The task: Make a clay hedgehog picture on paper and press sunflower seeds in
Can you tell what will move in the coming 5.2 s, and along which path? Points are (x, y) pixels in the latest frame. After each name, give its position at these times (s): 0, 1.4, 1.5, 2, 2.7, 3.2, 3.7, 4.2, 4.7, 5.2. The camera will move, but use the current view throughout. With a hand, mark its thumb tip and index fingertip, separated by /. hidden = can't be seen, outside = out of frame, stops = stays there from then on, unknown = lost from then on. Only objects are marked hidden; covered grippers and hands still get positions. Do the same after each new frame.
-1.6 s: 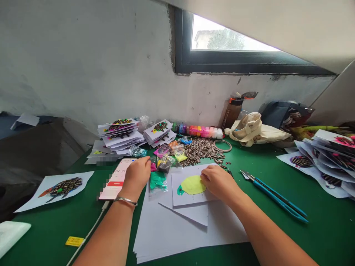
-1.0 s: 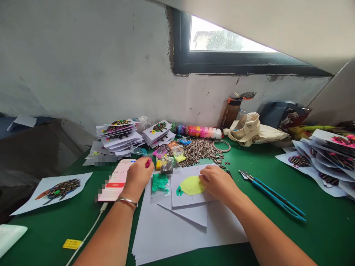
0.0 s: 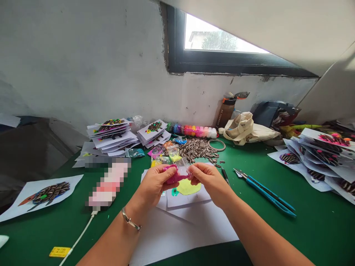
left hand: (179, 168)/(178, 171) (181, 170)/(175, 177) (183, 172)/(177, 177) (181, 176)/(176, 171) (184, 178)/(181, 173) (181, 174)/(180, 167) (180, 170)/(178, 171) (184, 174)/(179, 176) stops
right hand: (190, 166)/(189, 176) (186, 180)/(193, 185) (185, 179)/(193, 186) (186, 175)/(188, 183) (188, 177)/(193, 184) (184, 178)/(183, 177) (181, 181)/(177, 172) (182, 182)/(183, 186) (182, 183)/(179, 183) (183, 183)/(187, 182)

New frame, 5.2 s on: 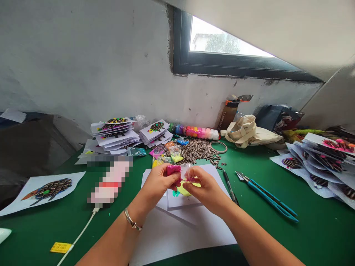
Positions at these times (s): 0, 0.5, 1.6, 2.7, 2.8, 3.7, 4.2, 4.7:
small plastic bag of magenta clay: (176, 171) (170, 169) (163, 165) (163, 164) (162, 164) (160, 165) stops
left hand: (185, 173)/(179, 175) (181, 169)/(175, 170) (171, 161)/(166, 164) (170, 161)/(166, 163) (170, 160)/(166, 163) (166, 160)/(163, 162) stops
right hand: (185, 183)/(189, 183) (191, 174)/(194, 174) (198, 165)/(198, 171) (193, 170)/(193, 168) (191, 172)/(190, 171) (192, 169)/(189, 173) (190, 169)/(193, 182) (192, 168)/(192, 180)

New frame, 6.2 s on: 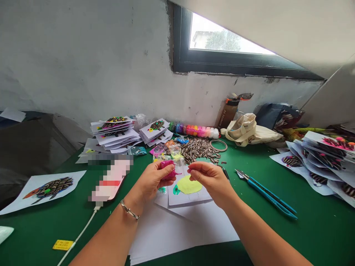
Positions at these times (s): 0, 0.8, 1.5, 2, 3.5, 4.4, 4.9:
small plastic bag of magenta clay: (169, 168) (172, 172) (173, 173) (175, 174) stops
left hand: (176, 165)/(173, 167) (182, 170)/(176, 170) (182, 171)/(178, 172) (186, 176)/(181, 176) (186, 176)/(185, 175) (187, 182)/(186, 174) (187, 179)/(184, 173)
right hand: (191, 171)/(189, 168) (191, 173)/(186, 173) (186, 179)/(181, 178) (185, 179)/(183, 182) stops

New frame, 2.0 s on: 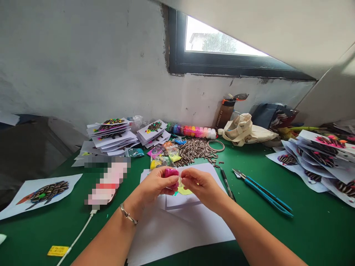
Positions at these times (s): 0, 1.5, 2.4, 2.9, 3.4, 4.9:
left hand: (183, 177)/(178, 177) (183, 177)/(183, 176) (184, 183)/(184, 175) (184, 180)/(182, 175) (180, 169)/(178, 168) (183, 167)/(185, 173)
right hand: (182, 180)/(180, 183) (184, 179)/(181, 185) (184, 183)/(179, 184) (184, 180)/(181, 183) (190, 169)/(188, 175) (184, 177)/(186, 182)

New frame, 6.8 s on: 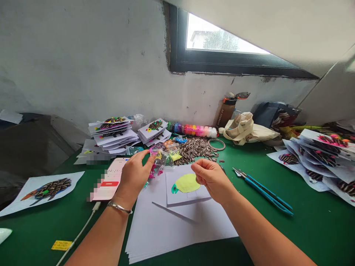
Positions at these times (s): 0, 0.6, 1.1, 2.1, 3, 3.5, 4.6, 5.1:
small plastic bag of magenta clay: (154, 167) (154, 167) (156, 167) (143, 174) stops
left hand: (153, 155)/(150, 151) (155, 155)/(155, 155) (158, 156)/(159, 157) (171, 177)/(176, 180) (174, 181)/(176, 189) (170, 179)/(174, 187) (171, 178)/(176, 185) (172, 178)/(176, 184)
right hand: (192, 165)/(197, 172) (188, 169)/(188, 170) (187, 168)/(185, 169) (189, 168)/(187, 171) (184, 178)/(182, 184) (179, 184)/(174, 187) (184, 189)/(172, 191) (186, 191)/(173, 193)

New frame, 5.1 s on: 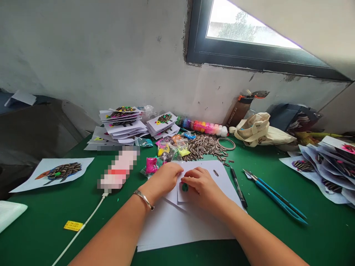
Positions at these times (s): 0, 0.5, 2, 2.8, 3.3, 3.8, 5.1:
left hand: (180, 172)/(184, 179) (180, 172)/(184, 179) (183, 176)/(183, 184) (183, 177)/(184, 183) (181, 174)/(185, 180) (180, 173)/(185, 178) (171, 158)/(168, 153)
right hand: (194, 186)/(181, 187) (194, 185)/(182, 187) (195, 185)/(184, 188) (200, 175)/(191, 177) (234, 158)/(228, 156) (231, 159)/(226, 159) (230, 148)/(227, 152)

